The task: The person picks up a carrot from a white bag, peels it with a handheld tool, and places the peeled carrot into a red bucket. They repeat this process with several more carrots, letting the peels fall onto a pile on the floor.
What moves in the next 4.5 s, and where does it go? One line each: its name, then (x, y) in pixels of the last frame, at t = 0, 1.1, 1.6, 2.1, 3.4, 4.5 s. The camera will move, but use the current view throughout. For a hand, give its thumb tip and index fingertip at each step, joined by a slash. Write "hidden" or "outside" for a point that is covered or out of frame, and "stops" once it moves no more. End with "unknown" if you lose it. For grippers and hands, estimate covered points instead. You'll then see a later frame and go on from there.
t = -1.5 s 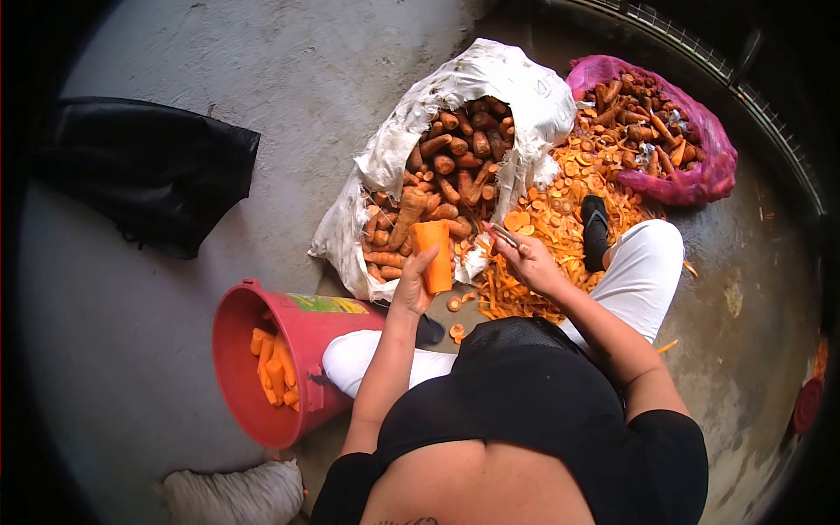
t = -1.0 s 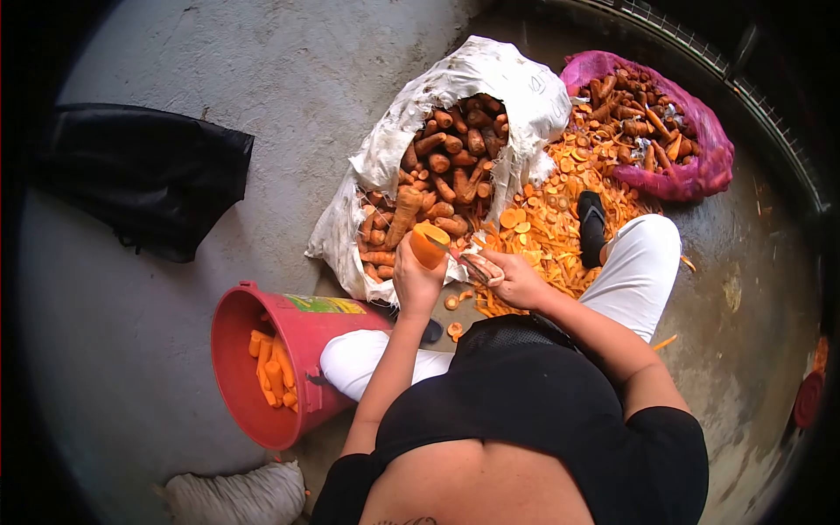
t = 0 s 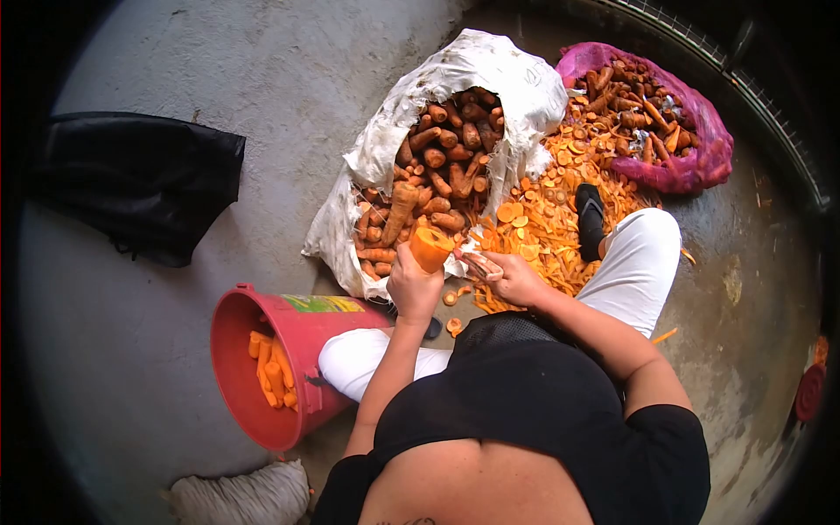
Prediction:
thick peeled carrot: (429, 248) (420, 248) (403, 258) (419, 255) (430, 273) (420, 260)
red-handled knife and peeler: (472, 261) (459, 273) (512, 215) (465, 274) (507, 223) (513, 228)
left hand: (438, 260)/(413, 246) (437, 256)/(404, 240) (428, 262)/(402, 247) (441, 277)/(426, 248) (437, 305)/(442, 282) (434, 280)/(426, 254)
right hand: (477, 271)/(474, 267) (456, 286)/(463, 278) (506, 224)/(505, 232) (470, 284)/(469, 273) (513, 226)/(515, 227) (512, 236)/(508, 230)

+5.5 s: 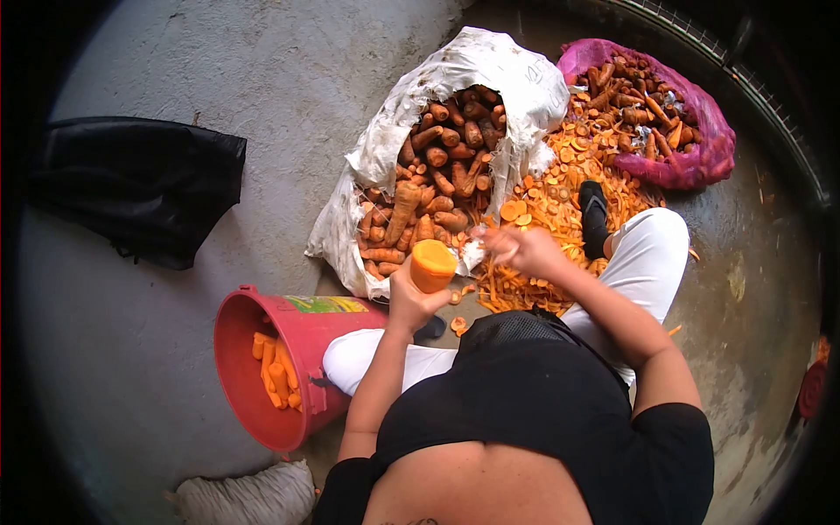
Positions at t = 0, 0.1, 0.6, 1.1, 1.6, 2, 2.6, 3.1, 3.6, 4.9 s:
thick peeled carrot: (432, 265) (428, 262) (436, 257) (440, 260) (439, 260) (442, 263) (450, 263) (453, 262) (441, 256) (419, 263)
red-handled knife and peeler: (491, 239) (517, 225) (481, 268) (490, 267) (489, 268) (492, 262) (492, 267) (512, 226) (484, 270) (545, 208)
left hand: (448, 289)/(441, 263) (441, 289)/(437, 266) (448, 284)/(449, 265) (449, 287)/(452, 267) (449, 287)/(451, 269) (448, 290)/(452, 277) (460, 295)/(463, 268) (463, 292)/(463, 263) (453, 283)/(452, 250) (444, 290)/(430, 254)
right hand: (493, 250)/(494, 241) (513, 232)/(512, 222) (489, 279)/(484, 267) (499, 276)/(494, 272) (502, 278)/(494, 271) (492, 265)/(482, 284) (500, 276)/(494, 268) (505, 232)/(504, 229) (495, 278)/(483, 267) (539, 205)/(533, 215)

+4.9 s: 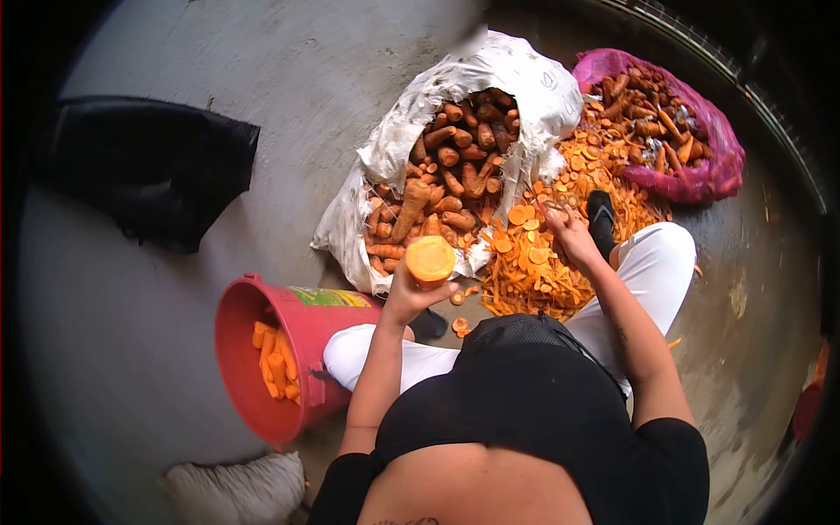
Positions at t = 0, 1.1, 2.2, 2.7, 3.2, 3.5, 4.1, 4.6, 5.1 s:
thick peeled carrot: (429, 261) (437, 247) (431, 239) (442, 248) (446, 251) (452, 249) (451, 244) (455, 243) (433, 237)
red-handled knife and peeler: (555, 214) (500, 241) (500, 247) (520, 223) (505, 245) (492, 250) (480, 268) (485, 263) (510, 243)
left hand: (452, 289)/(440, 252) (438, 263)/(417, 247) (440, 249)/(418, 232) (439, 263)/(422, 236) (449, 270)/(428, 249) (457, 261)/(434, 243) (464, 253)/(435, 238) (459, 259)/(440, 241) (446, 253)/(434, 232)
right hand: (550, 211)/(542, 221) (492, 248)/(488, 253) (499, 256)/(493, 242) (514, 231)/(509, 219) (500, 258)/(494, 258) (488, 261)/(487, 259) (479, 274)/(483, 268) (484, 272)/(488, 264) (510, 246)/(504, 242)

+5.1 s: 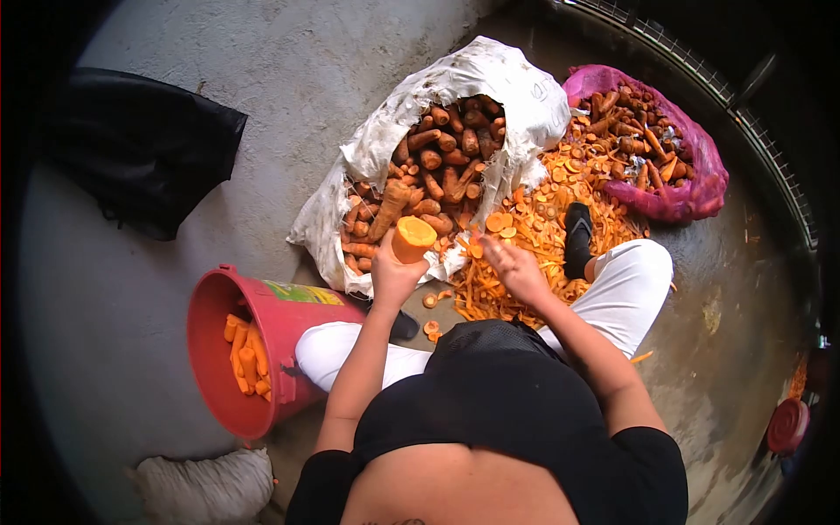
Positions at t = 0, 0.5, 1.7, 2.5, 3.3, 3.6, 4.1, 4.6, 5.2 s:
thick peeled carrot: (412, 239) (416, 245) (435, 273) (406, 247) (411, 250) (417, 260) (426, 265) (419, 257) (179, 345)
red-handled knife and peeler: (488, 249) (464, 262) (496, 217) (495, 225) (471, 236) (456, 246) (442, 262) (445, 260) (468, 248)
left hand: (423, 255)/(413, 235) (433, 264)/(421, 239) (449, 298)/(445, 261) (413, 262)/(386, 251) (366, 257)/(397, 251) (375, 265)/(398, 261) (403, 262)/(421, 260) (402, 257)/(421, 260) (194, 347)/(166, 364)
right hand: (487, 253)/(482, 248) (473, 263)/(467, 256) (498, 228)/(500, 216) (498, 226)/(496, 246) (474, 231)/(470, 249) (448, 255)/(454, 256) (433, 281)/(445, 271) (433, 282)/(447, 270) (459, 263)/(470, 261)

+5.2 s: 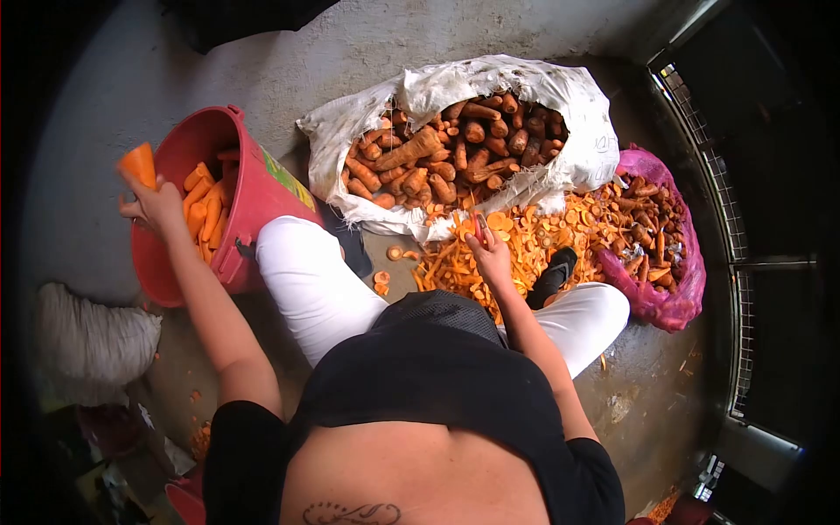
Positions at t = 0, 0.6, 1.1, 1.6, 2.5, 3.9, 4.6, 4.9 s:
thick peeled carrot: (139, 168) (171, 219) stops
red-handled knife and peeler: (482, 228) (509, 213) (471, 212) (471, 172) (507, 87) (496, 164) (489, 176) (495, 179)
long split carrot: hidden hidden hidden hidden (481, 102) (470, 141) (470, 145) (473, 151)
left hand: (160, 174)/(120, 179) (374, 156)/(372, 140) (395, 149)/(392, 152) (409, 164)/(412, 147) (417, 119)/(411, 122) (458, 128)/(480, 140) (460, 131)/(479, 142) (461, 135)/(481, 145)
right hand: (467, 236)/(475, 241) (493, 225)/(492, 226) (464, 219)/(467, 220) (474, 166)/(477, 164) (501, 100)/(503, 96) (496, 166)/(498, 166) (490, 179)/(493, 178) (495, 183)/(498, 174)

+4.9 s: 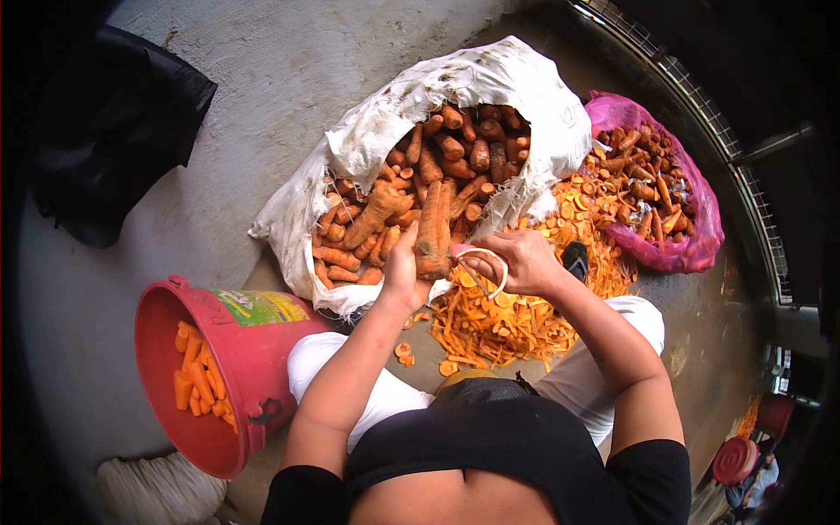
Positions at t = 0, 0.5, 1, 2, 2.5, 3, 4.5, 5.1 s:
red-handled knife and peeler: (472, 260) (535, 203) (507, 283) (506, 268) (573, 233) (513, 270) (488, 294) (493, 293)
long split carrot: (433, 231) (469, 261) (465, 255) (468, 263) (473, 277) (464, 257) (459, 258) (461, 266)
left hand: (411, 219)/(440, 219) (449, 247)/(478, 259) (445, 240)/(475, 248) (450, 251)/(478, 257) (462, 259)/(488, 274) (448, 242)/(477, 250) (442, 246)/(467, 252) (447, 252)/(471, 257)
right hand: (474, 267)/(474, 250) (530, 208)/(533, 208) (509, 294)/(509, 282) (501, 276)/(514, 275) (568, 233)/(560, 240) (504, 281)/(497, 278) (487, 303)/(492, 291) (493, 300)/(509, 292)

